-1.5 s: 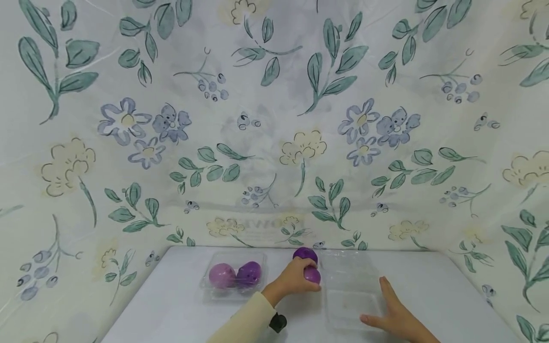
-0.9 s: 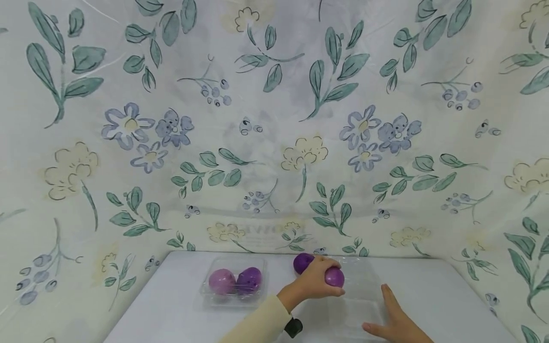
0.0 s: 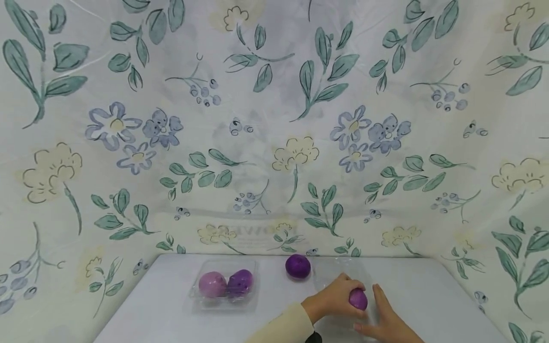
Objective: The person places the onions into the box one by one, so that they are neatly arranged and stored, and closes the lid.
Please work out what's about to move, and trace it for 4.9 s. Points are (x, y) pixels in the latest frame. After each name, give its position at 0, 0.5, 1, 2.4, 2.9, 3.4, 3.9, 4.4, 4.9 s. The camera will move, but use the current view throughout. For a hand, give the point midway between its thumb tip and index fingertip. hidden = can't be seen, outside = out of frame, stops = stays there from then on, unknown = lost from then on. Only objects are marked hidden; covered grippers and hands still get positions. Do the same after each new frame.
left hand: (349, 301) (353, 307) (356, 303) (356, 301) (353, 286) (328, 253) (307, 247) (299, 251) (295, 257)

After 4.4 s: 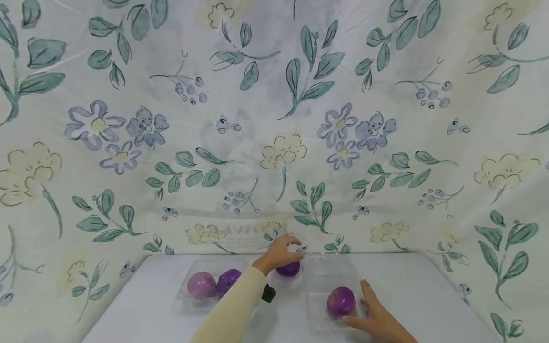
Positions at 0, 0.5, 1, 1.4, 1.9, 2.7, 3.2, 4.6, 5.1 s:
dark purple onion: (287, 266) (288, 265) (289, 264) (290, 267) (290, 269) (298, 253) (317, 260) (327, 296) (329, 300)
left hand: (288, 249) (285, 256) (282, 260) (283, 264) (284, 268) (292, 249) (313, 259) (321, 297) (323, 303)

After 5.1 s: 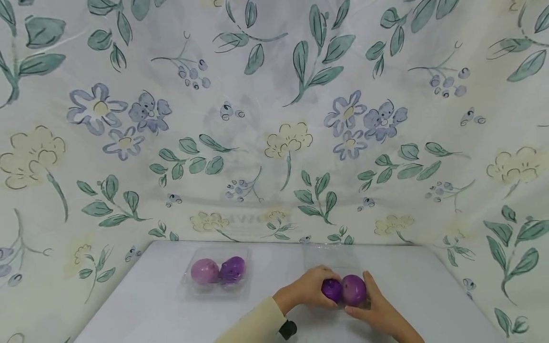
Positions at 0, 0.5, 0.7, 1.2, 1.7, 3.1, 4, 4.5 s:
left hand: (325, 293) (325, 292) (326, 293) (323, 280) (304, 255) (292, 259) (301, 257) (307, 260)

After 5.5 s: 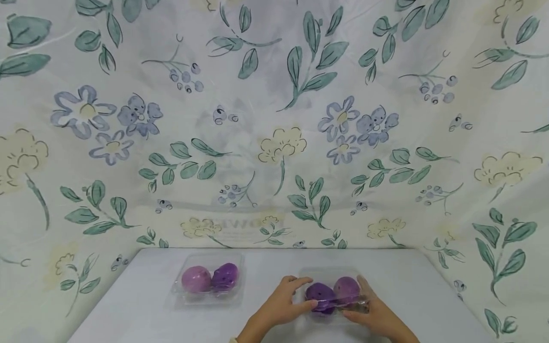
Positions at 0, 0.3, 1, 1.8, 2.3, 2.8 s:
clear plastic clamshell box: (333, 296) (331, 297) (332, 299) (331, 298) (325, 293) (317, 287)
left hand: (301, 288) (296, 287) (293, 293) (294, 294) (291, 283) (289, 288)
right hand: (338, 290) (356, 288) (353, 299) (349, 295) (338, 286) (325, 286)

